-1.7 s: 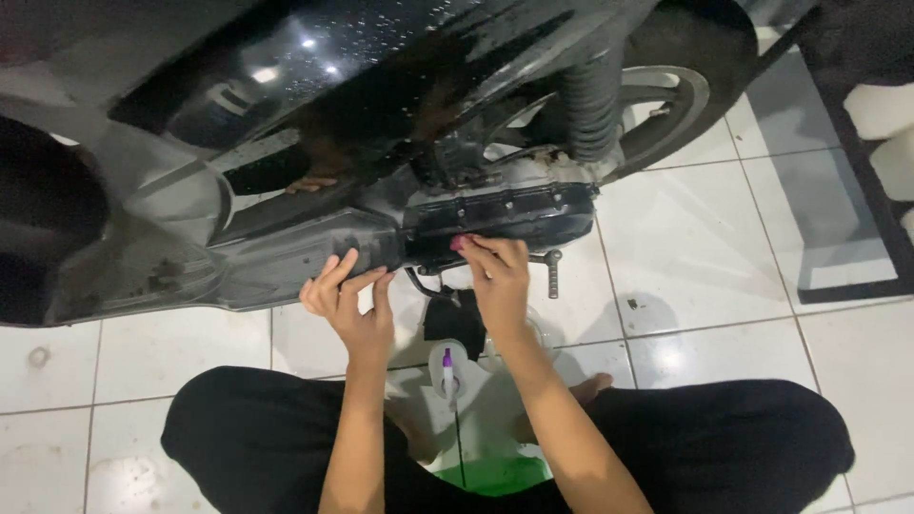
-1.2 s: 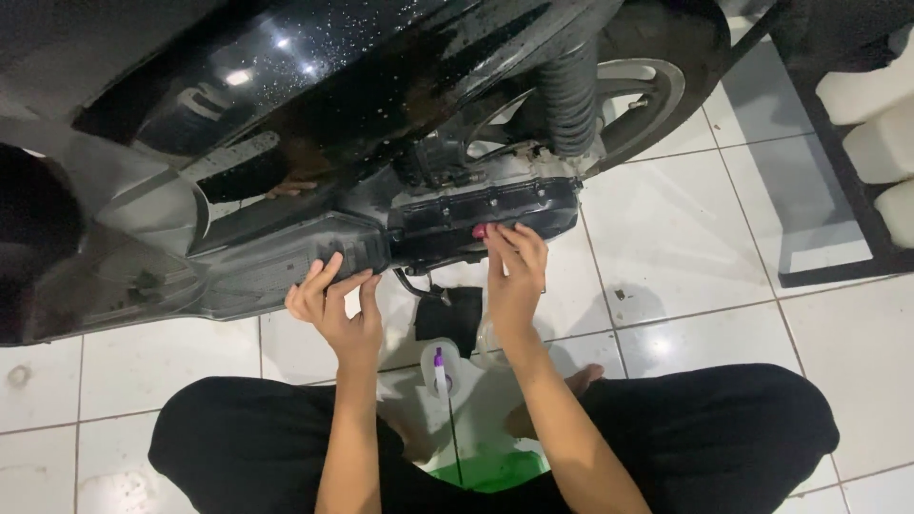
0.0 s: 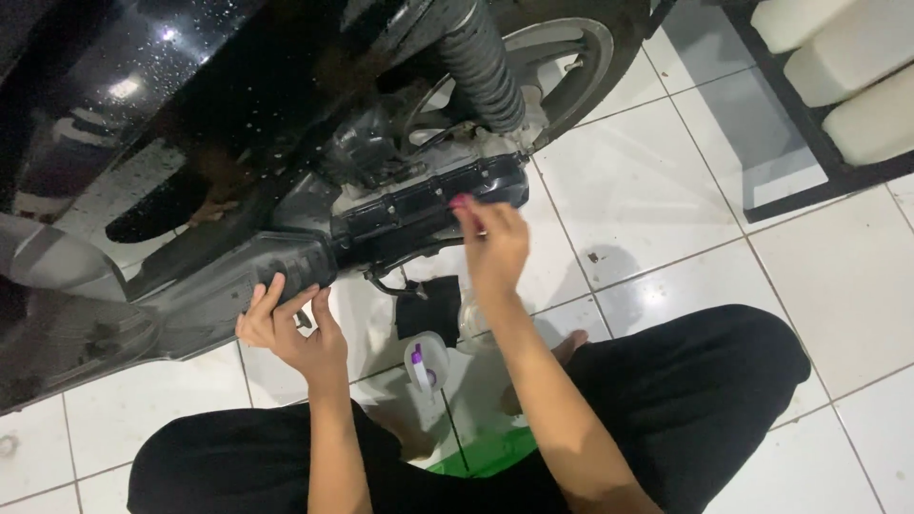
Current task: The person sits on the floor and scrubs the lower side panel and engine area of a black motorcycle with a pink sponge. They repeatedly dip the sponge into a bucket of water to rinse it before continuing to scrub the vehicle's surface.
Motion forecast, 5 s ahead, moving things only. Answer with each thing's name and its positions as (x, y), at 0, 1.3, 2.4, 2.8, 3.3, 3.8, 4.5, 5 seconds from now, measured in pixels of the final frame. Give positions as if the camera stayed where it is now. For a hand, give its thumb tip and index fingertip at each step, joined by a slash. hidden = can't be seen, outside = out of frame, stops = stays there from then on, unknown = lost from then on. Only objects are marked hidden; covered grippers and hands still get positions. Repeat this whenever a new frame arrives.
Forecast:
small pink sponge: (458, 204) (504, 185) (515, 185) (506, 189) (522, 191) (521, 190) (517, 176) (511, 173)
right hand: (451, 209)/(461, 204) (498, 192)/(507, 182) (513, 193)/(519, 182) (505, 200)/(513, 190) (516, 200)/(525, 190) (516, 199)/(525, 186) (517, 187)/(519, 177) (514, 180)/(513, 168)

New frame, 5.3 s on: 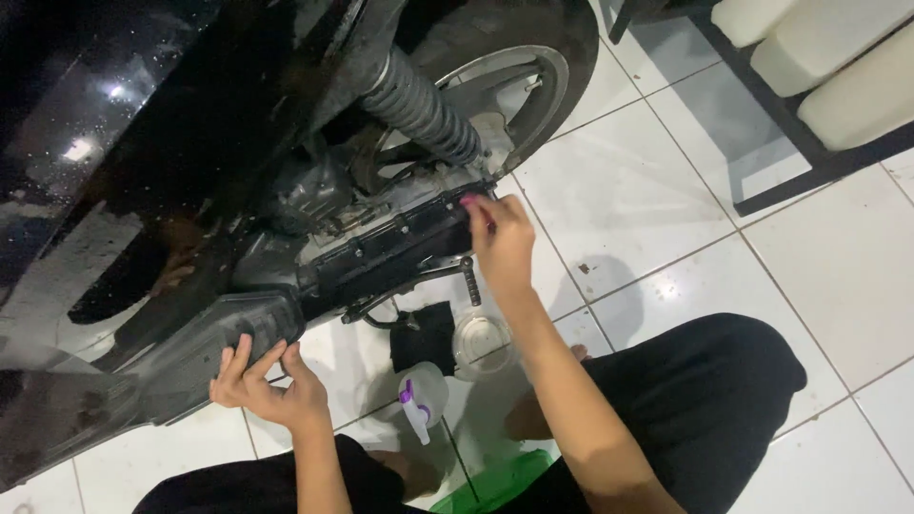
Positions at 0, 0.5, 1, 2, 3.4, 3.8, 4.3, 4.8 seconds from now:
small pink sponge: (470, 201) (469, 199) (468, 198) (437, 212) (374, 248) (362, 254) (361, 260) (337, 282)
right hand: (469, 207)/(467, 197) (474, 203)/(465, 197) (473, 200)/(467, 193) (436, 222)/(440, 216) (381, 252)/(379, 247) (371, 257)/(370, 251) (372, 267)/(367, 264) (354, 286)/(345, 282)

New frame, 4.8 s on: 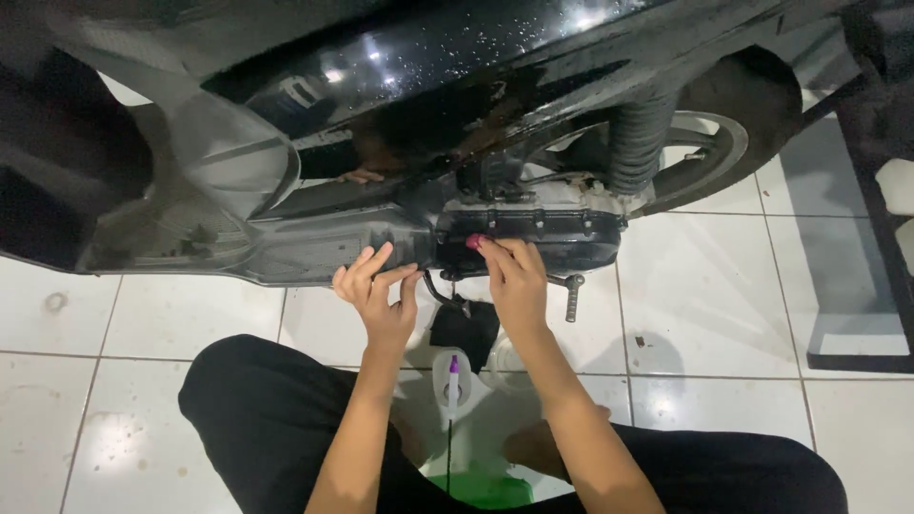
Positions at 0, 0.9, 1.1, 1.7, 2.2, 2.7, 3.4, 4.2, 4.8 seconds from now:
small pink sponge: (474, 241) (452, 245) (451, 248) (452, 257) (468, 253) (488, 251) (525, 252) (533, 252) (537, 251)
right hand: (485, 251)/(482, 244) (462, 249)/(455, 242) (463, 256)/(456, 249) (457, 263)/(450, 258) (479, 261)/(468, 253) (501, 262)/(494, 254) (535, 264)/(529, 257) (536, 254)/(544, 253) (532, 257)/(543, 255)

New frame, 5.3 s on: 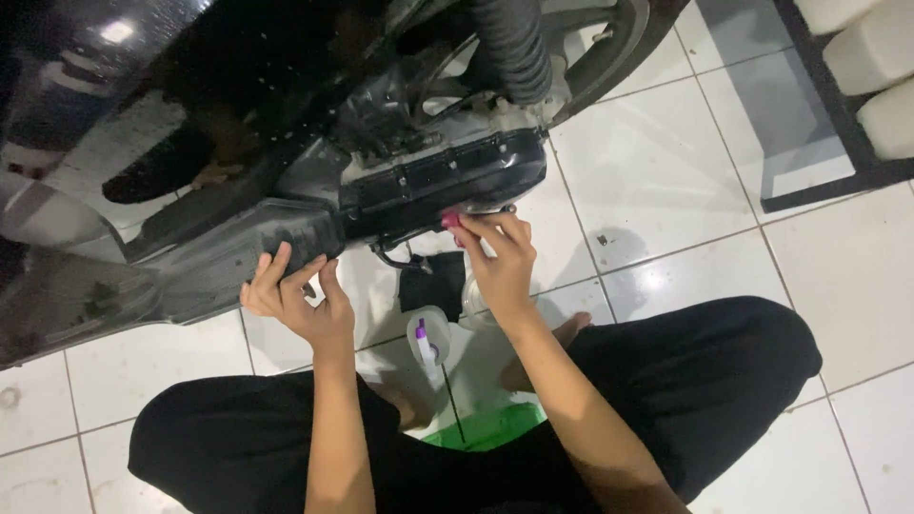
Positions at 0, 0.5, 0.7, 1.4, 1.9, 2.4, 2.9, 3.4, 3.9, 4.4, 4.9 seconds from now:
small pink sponge: (451, 220) (477, 292) (491, 292) (487, 293) (489, 290) (484, 296) (482, 297) (479, 300) (481, 296) stops
right hand: (453, 230)/(460, 216) (483, 297)/(486, 296) (495, 296)/(496, 290) (487, 300)/(492, 284) (484, 289)/(495, 276) (491, 311)/(484, 284) (490, 291)/(489, 283) (486, 312)/(479, 292) (483, 291)/(477, 283) (486, 297)/(477, 289) (476, 287)/(480, 284)

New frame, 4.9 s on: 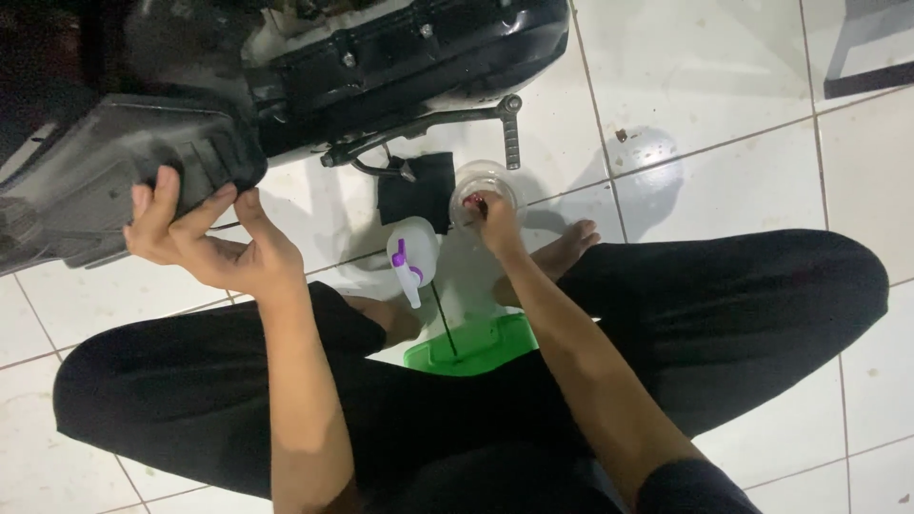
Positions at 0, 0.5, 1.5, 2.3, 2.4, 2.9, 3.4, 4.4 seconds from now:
small pink sponge: (474, 204) (470, 202) (394, 110) (349, 113) (352, 110) (353, 115) (302, 143) (338, 121)
left hand: (242, 189)/(231, 197) (248, 183)/(245, 194) (247, 176)/(241, 186) (257, 173)/(250, 184) (254, 175)/(249, 184) (257, 174)/(252, 187) stops
right hand: (465, 201)/(470, 196) (463, 204)/(470, 200) (384, 129)/(390, 87) (351, 133)/(338, 117) (354, 134)/(342, 118) (353, 131)/(342, 116) (307, 155)/(284, 151) (338, 139)/(328, 125)

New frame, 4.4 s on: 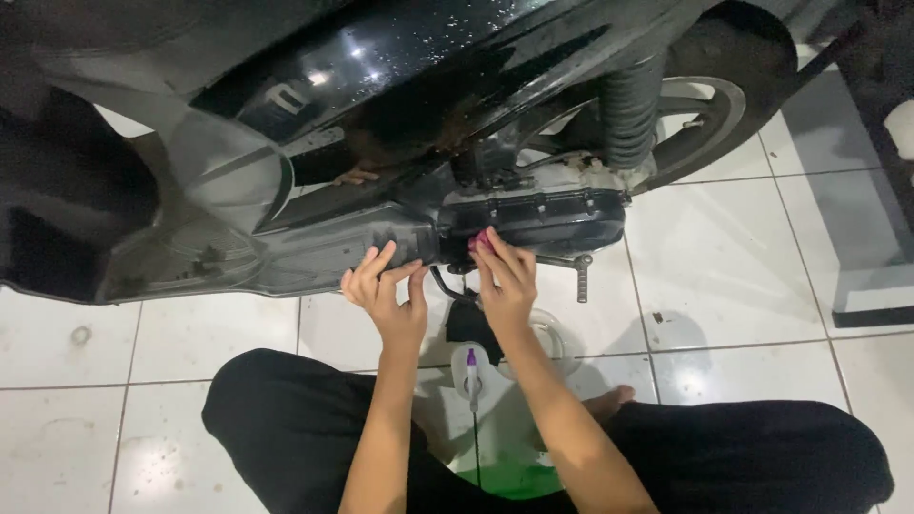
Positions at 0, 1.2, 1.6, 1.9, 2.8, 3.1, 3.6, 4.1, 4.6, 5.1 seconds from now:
small pink sponge: (481, 243) (457, 232) (509, 235) (516, 242) (475, 271) (471, 274) (479, 268) (491, 265) (502, 264) (517, 267)
right hand: (475, 254)/(478, 243) (459, 241)/(453, 231) (500, 245)/(500, 241) (508, 247)/(512, 236) (471, 280)/(470, 265) (471, 280)/(467, 268) (476, 279)/(473, 266) (484, 276)/(485, 262) (498, 272)/(504, 257) (508, 270)/(516, 257)

